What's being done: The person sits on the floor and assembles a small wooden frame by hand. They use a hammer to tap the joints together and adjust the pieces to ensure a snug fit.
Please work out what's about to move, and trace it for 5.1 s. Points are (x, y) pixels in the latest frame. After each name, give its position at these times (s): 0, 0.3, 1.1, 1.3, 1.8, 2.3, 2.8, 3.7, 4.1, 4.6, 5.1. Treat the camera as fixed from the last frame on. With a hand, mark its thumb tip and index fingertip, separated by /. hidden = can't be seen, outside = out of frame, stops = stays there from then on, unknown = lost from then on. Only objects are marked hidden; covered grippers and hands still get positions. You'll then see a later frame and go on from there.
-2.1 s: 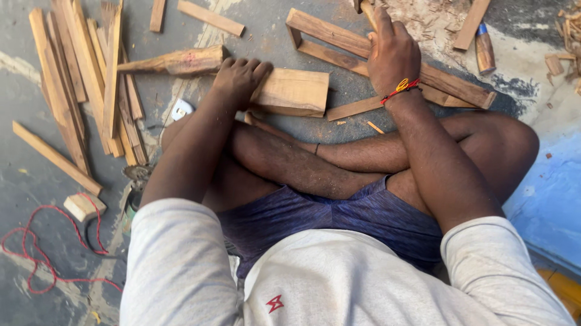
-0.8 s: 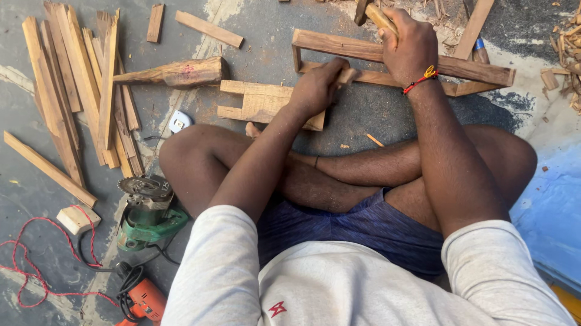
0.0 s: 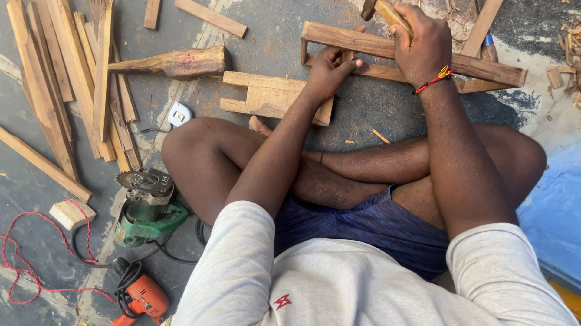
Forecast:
hammer with wooden handle: (387, 13) (385, 12) (396, 9) (396, 7) (394, 14) (392, 18) (394, 16) (401, 7) (383, 123) (376, 119) (376, 119)
long wooden frame: (413, 59) (413, 59) (417, 59) (419, 59) (419, 59) (424, 64) (427, 62) (425, 63) (426, 67) (432, 71) (439, 56)
short flat wooden strip: (347, 58) (347, 56) (351, 61) (353, 91) (352, 66) (345, 65) (345, 63) (344, 60) (349, 59) (353, 60) (357, 47)
left hand: (362, 63)/(357, 45) (361, 60)/(355, 47) (362, 65)/(357, 60) (365, 66)/(373, 63) (359, 68)/(357, 63) (350, 65)/(346, 63) (351, 65)/(353, 37) (353, 58)/(353, 37) (359, 57)/(356, 48) (363, 61)/(366, 41) (359, 47)/(358, 41)
right hand: (395, 25)/(396, 5) (395, 25)/(396, 8) (401, 21)/(406, 0) (403, 22)/outside (404, 27)/(404, 6) (399, 28)/(401, 11) (401, 27)/(402, 9) (412, 16)/(412, 2) (402, 126)/(394, 123) (388, 80)/(395, 64) (383, 41)/(384, 18)

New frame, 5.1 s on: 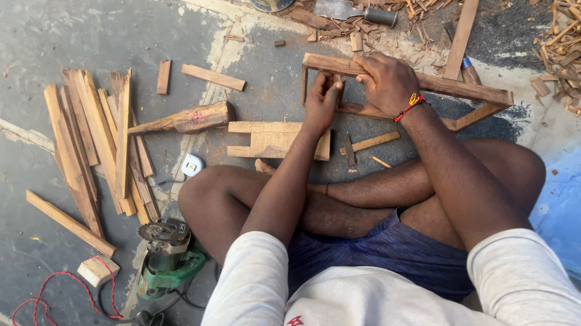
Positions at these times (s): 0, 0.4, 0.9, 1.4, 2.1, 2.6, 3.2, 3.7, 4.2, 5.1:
short flat wooden strip: (337, 84) (343, 97) (347, 89) (344, 88) (346, 87) (347, 87) (345, 92) (344, 88) stops
left hand: (340, 84)/(338, 79) (346, 94)/(341, 95) (357, 91)/(344, 88) (356, 91)/(342, 88) (352, 91)/(350, 76) (352, 94)/(352, 83) (352, 95)/(350, 90) (351, 91)/(351, 86) (352, 88)/(351, 88) (351, 86)/(350, 78)
right hand: (359, 77)/(356, 59) (356, 78)/(356, 58) (356, 78)/(354, 60) (354, 80)/(353, 60) (348, 78)/(357, 67) (351, 81)/(363, 70) (346, 90)/(351, 73) (350, 81)/(356, 65) (353, 80)/(354, 64) (351, 80)/(352, 61)

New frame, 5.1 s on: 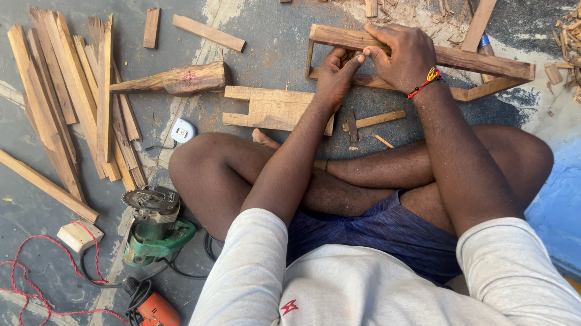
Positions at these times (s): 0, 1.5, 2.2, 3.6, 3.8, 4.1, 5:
short flat wooden strip: (355, 57) (350, 68) (345, 72) (344, 73) (345, 73) (344, 75) hidden
left hand: (362, 56)/(361, 47) (358, 67)/(347, 52) (354, 56)/(354, 35) (346, 52)/(348, 36) (344, 53)/(346, 38) (344, 57)/(347, 40) (341, 61)/(345, 44)
right hand: (365, 49)/(368, 26) (365, 59)/(366, 34) (356, 91)/(362, 92) (334, 80)/(339, 75) (337, 82)/(339, 75) (333, 83)/(338, 73) (334, 85)/(340, 71)

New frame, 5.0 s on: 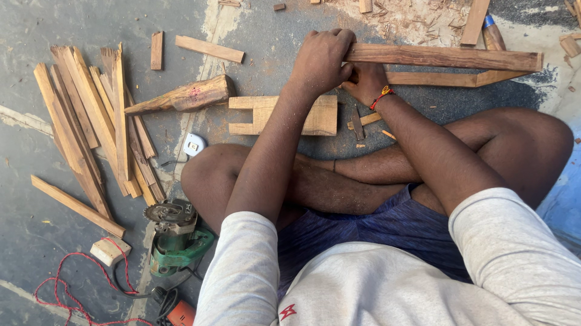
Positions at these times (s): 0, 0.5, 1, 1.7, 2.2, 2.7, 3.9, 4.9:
hammer with wooden handle: (369, 120) (369, 120) (369, 120) (369, 120) (369, 120) (370, 122) (367, 33) (365, 35)
right hand: (342, 85)/(346, 70) (341, 85)/(346, 72) (341, 85)/(345, 71) (340, 84)/(345, 70) (357, 95)/(367, 72) (380, 114)/(378, 110) (356, 50)/(363, 28) (358, 43)/(370, 38)

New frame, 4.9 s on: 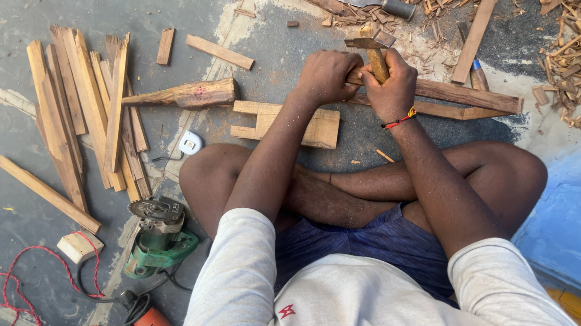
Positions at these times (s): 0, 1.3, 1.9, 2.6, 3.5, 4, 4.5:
hammer with wooden handle: (377, 62) (373, 62) (369, 60) (369, 57) (370, 31) (366, 42) (367, 35)
long wooden frame: (422, 91) (423, 92) (422, 89) (420, 92) (413, 76) (411, 88) (412, 81)
left hand: (354, 84)/(355, 68) (353, 87)/(353, 70) (353, 85)/(349, 70) (352, 82)/(352, 66) (345, 79)/(342, 56) (347, 87)/(345, 64) (343, 85)/(340, 62)
right hand: (363, 69)/(375, 66) (361, 69)/(376, 67) (358, 69)/(371, 69) (357, 68)/(370, 59) (364, 43)/(366, 48) (361, 56)/(361, 59) (363, 51)/(362, 55)

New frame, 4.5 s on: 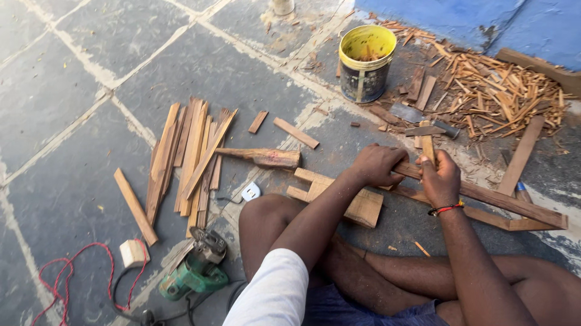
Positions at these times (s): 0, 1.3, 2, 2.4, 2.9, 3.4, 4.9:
left hand: (401, 180)/(401, 161) (402, 176)/(401, 161) (404, 176)/(403, 161) (404, 175)/(405, 160) (407, 182)/(405, 163) (406, 181)/(404, 165) (402, 167)/(411, 162)

